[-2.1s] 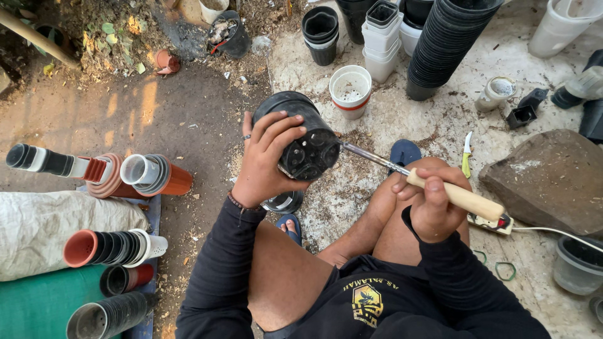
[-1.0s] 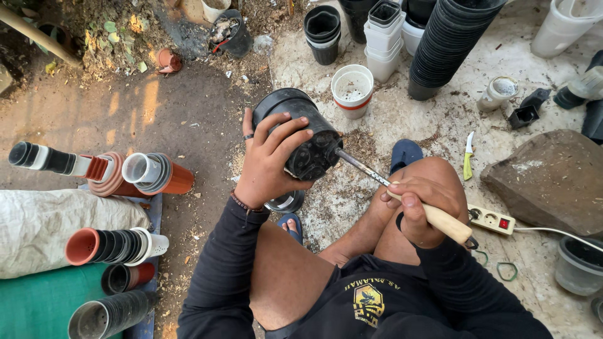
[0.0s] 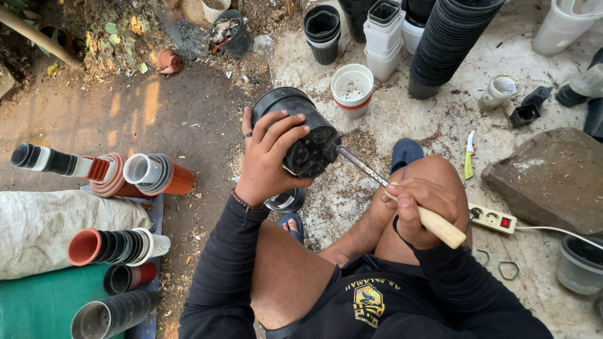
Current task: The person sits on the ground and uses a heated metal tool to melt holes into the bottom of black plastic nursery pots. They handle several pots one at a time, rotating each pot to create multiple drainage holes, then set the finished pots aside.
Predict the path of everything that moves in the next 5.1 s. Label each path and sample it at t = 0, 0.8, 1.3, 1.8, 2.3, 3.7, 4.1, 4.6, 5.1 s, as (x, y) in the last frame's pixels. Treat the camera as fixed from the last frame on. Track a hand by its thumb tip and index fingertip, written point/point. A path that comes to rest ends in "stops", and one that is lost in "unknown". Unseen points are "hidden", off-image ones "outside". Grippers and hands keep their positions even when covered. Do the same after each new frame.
soldering iron with wooden handle: (402, 197) (404, 195) (402, 196) (396, 198) (405, 181) (389, 202) stops
right hand: (405, 196)/(396, 189) (406, 194)/(392, 190) (405, 197)/(393, 191) (393, 192)/(387, 193) (418, 175)/(400, 178) (388, 202)/(381, 200) (395, 201)/(383, 196) stops

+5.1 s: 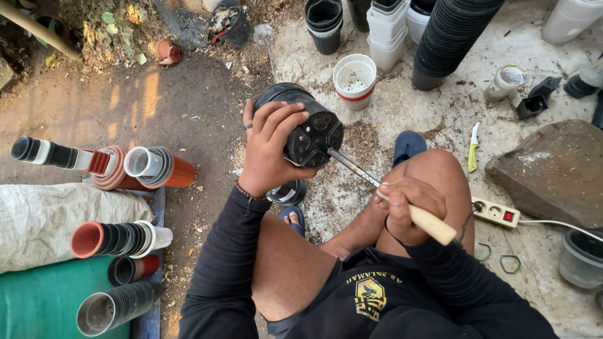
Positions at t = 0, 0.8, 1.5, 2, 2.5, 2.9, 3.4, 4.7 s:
soldering iron with wooden handle: (392, 194) (395, 200) (392, 198) (392, 195) (402, 179) (405, 193) (389, 201) (400, 183)
left hand: (317, 166)/(306, 117) (311, 165)/(303, 118) (317, 164)/(301, 115) (318, 160)/(321, 128) (316, 170)/(316, 125) (314, 164)/(304, 117) (317, 166)/(322, 123) (321, 170)/(317, 120)
right hand: (397, 193)/(386, 190) (398, 199)/(388, 197) (396, 200)/(386, 195) (391, 189)/(382, 190) (417, 170)/(399, 175) (421, 190)/(403, 188) (389, 199)/(382, 198) (417, 176)/(399, 180)

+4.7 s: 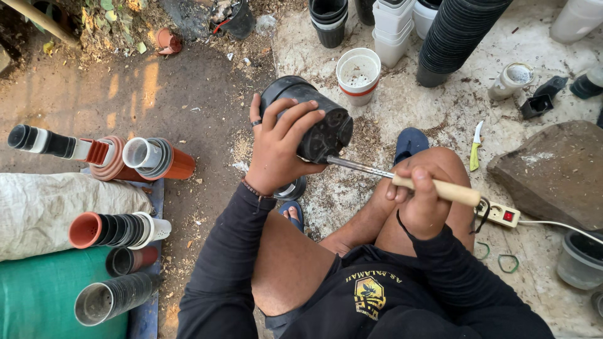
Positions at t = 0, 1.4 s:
soldering iron with wooden handle: (404, 180) (389, 206)
right hand: (422, 173)/(403, 176) (388, 208)/(382, 201)

